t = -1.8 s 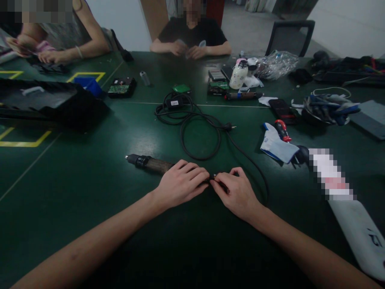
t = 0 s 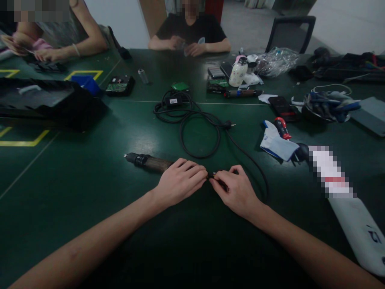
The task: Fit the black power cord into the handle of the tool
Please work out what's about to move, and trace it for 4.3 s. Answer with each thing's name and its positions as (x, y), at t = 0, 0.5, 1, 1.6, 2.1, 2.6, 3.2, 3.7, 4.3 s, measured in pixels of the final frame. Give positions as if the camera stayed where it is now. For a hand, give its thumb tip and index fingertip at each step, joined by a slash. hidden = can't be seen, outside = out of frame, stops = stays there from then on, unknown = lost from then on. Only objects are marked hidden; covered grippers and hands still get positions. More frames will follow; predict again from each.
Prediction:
black and brown electric screwdriver: (162, 165) (162, 165) (162, 165) (162, 165) (162, 166) (159, 164) (88, 150) (56, 162) (97, 150)
black power cord: (202, 130) (202, 130) (202, 130) (202, 130) (202, 130) (202, 130) (190, 131) (183, 126) (190, 133)
left hand: (204, 181)/(206, 176) (203, 182)/(207, 176) (203, 182)/(207, 176) (204, 182)/(206, 175) (203, 181)/(209, 175) (202, 175)/(203, 171) (138, 130)/(130, 128) (105, 129)/(95, 127) (150, 140)/(143, 141)
right hand: (212, 180)/(216, 185) (213, 180)/(215, 185) (212, 180)/(215, 185) (212, 181)/(214, 184) (212, 183)/(210, 184) (220, 179)/(219, 182) (221, 183)/(218, 185) stops

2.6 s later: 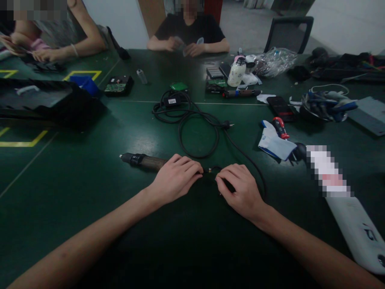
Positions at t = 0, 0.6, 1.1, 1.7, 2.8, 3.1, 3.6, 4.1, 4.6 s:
black and brown electric screwdriver: (158, 164) (86, 150) (55, 162) (96, 150) (155, 176) (154, 175) stops
black power cord: (200, 130) (188, 131) (182, 126) (189, 133) (207, 134) stops
left hand: (200, 174)/(201, 171) (137, 130)/(129, 129) (104, 129)/(94, 128) (149, 140)/(142, 141) (205, 184)/(204, 180) (202, 184)/(204, 180) (197, 179)/(200, 172) stops
right hand: (218, 179)/(217, 181) (219, 183)/(216, 185) (218, 183)/(215, 184) (217, 184)/(214, 185) (212, 191)/(214, 183) (212, 188)/(210, 180) (213, 180)/(208, 177) (207, 179)/(209, 181) (209, 180)/(209, 181)

